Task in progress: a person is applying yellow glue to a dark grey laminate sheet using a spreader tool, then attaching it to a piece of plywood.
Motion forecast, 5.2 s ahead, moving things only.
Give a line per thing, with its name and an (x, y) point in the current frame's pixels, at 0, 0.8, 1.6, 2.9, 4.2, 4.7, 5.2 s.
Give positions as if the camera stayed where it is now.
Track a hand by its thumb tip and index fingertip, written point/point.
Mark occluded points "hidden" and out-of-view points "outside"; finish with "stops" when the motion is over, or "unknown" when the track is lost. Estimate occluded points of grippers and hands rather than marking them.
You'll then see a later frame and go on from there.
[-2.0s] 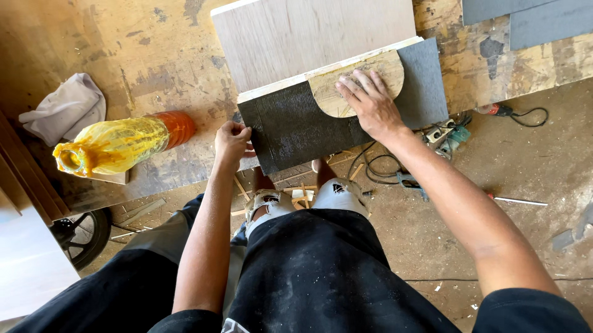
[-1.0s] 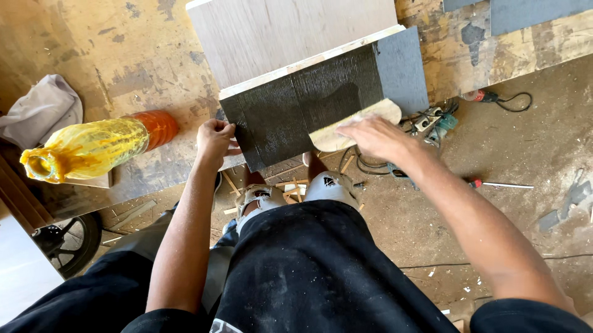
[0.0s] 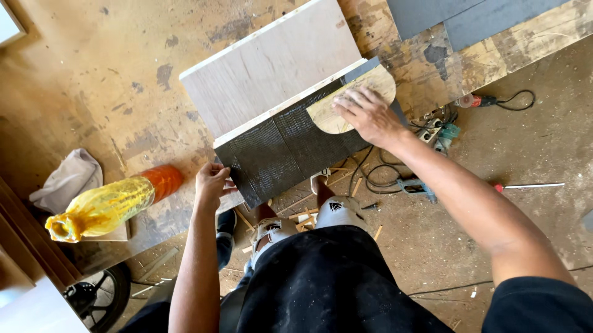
wooden notched glue spreader: (351, 99) (350, 92) (357, 94) (372, 141) (342, 94) stops
right hand: (351, 109)/(336, 108) (350, 106)/(334, 100) (363, 105)/(341, 103) (393, 152)/(355, 146) (346, 106)/(327, 99) (352, 107)/(326, 98) (353, 107)/(325, 98)

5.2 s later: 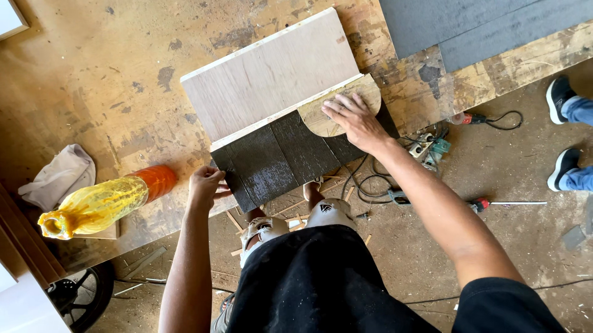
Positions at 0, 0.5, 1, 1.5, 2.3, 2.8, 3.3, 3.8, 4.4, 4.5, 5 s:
wooden notched glue spreader: (339, 105) (340, 108) (353, 143) (338, 172) (288, 133) (293, 143) (308, 193) (254, 155) stops
dark grey laminate sheet: (304, 148) (303, 147) (300, 146) (300, 149) (293, 151) (294, 150) (296, 150) (294, 150) (287, 154) (289, 154) (292, 153)
right hand: (350, 118)/(323, 108) (350, 118)/(324, 114) (361, 152)/(340, 151) (355, 181)/(325, 179) (293, 143)/(274, 135) (300, 154)/(279, 147) (317, 204)/(297, 199) (263, 165)/(242, 157) (260, 160)/(238, 152) stops

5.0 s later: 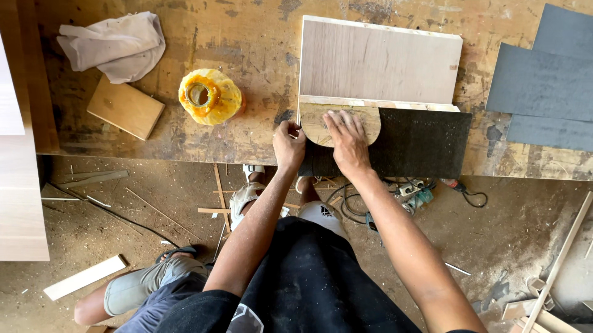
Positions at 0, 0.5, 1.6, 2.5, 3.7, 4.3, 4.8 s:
wooden notched glue spreader: (340, 125) (341, 134) (354, 204) (395, 130) (379, 187) outside outside
dark grey laminate sheet: (383, 143) (385, 143) (388, 145) (387, 143) (388, 141) (389, 149) (433, 138)
left hand: (302, 131)/(299, 130) (292, 126)/(293, 123) (309, 108)/(300, 96) (296, 154)/(292, 151) (299, 154)/(296, 152) (301, 142)/(301, 138) (313, 167)/(314, 146)
right hand: (343, 138)/(326, 117) (349, 146)/(326, 130) (369, 217)/(343, 199) (402, 134)/(380, 127) (385, 198)/(368, 192) outside (475, 135)/(500, 95)

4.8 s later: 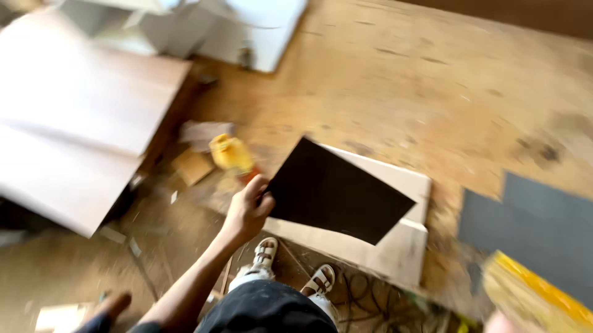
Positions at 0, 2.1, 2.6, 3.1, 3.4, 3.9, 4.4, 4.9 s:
wooden notched glue spreader: (542, 301) hidden (324, 169) (413, 290) outside outside outside (464, 322)
dark grey laminate sheet: (334, 191) (161, 120) (154, 108) (196, 103) stops
dark grey laminate sheet: (524, 236) (524, 236) (524, 236) (524, 236) (524, 236) (531, 238) (362, 239) (350, 231)
left hand: (264, 196)/(269, 185) (135, 173)/(132, 172) (135, 163)/(139, 164) (220, 216)/(222, 215) (375, 211)/(367, 218) (454, 219)/(450, 217) (294, 224)/(292, 222) (290, 220)/(288, 209)

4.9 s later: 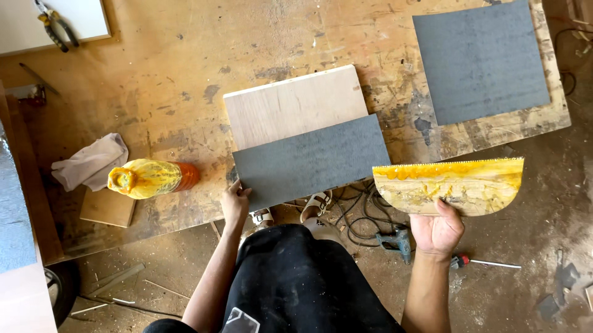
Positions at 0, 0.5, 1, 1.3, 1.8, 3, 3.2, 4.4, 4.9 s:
wooden notched glue spreader: (448, 187) (446, 181) (457, 179) (451, 178) (293, 148) (267, 162) (267, 163) (268, 164) (273, 170)
left hand: (251, 189)/(242, 178) (247, 188)/(241, 179) (246, 189)/(240, 181) (244, 189)/(239, 180) (307, 211)/(309, 193) (302, 211)/(306, 206) (303, 212)/(306, 207) (306, 215)/(307, 210) (306, 212)/(309, 200)
right hand: (441, 202)/(452, 165) (443, 200)/(456, 164) (449, 197)/(462, 162) (442, 194)/(454, 157) (309, 158)/(296, 146) (269, 172)/(253, 159) (271, 175)/(254, 160) (274, 175)/(255, 162) (278, 178)/(264, 173)

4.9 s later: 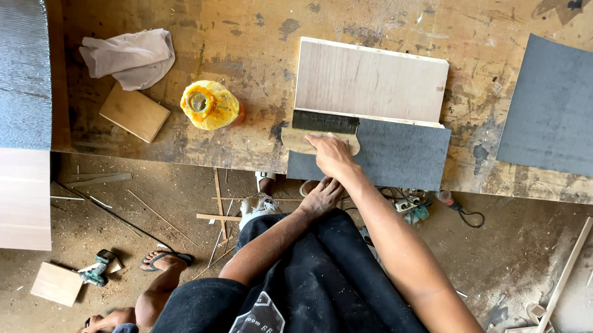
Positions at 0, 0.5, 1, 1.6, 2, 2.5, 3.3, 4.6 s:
wooden notched glue spreader: (320, 141) (319, 152) (319, 150) (314, 182) (339, 190) (373, 135) (371, 130) (369, 201)
left hand: (338, 196)/(345, 186) (299, 144)/(297, 139) (299, 126)/(292, 123) (302, 127)/(296, 124) (301, 128)/(295, 125) (299, 126)/(292, 121) stops
right hand: (322, 151)/(308, 140) (321, 162)/(304, 148) (320, 163)/(305, 148) (318, 190)/(299, 177) (354, 197)/(333, 186) (372, 146)/(362, 128) (371, 141)/(361, 123) (371, 199)/(352, 195)

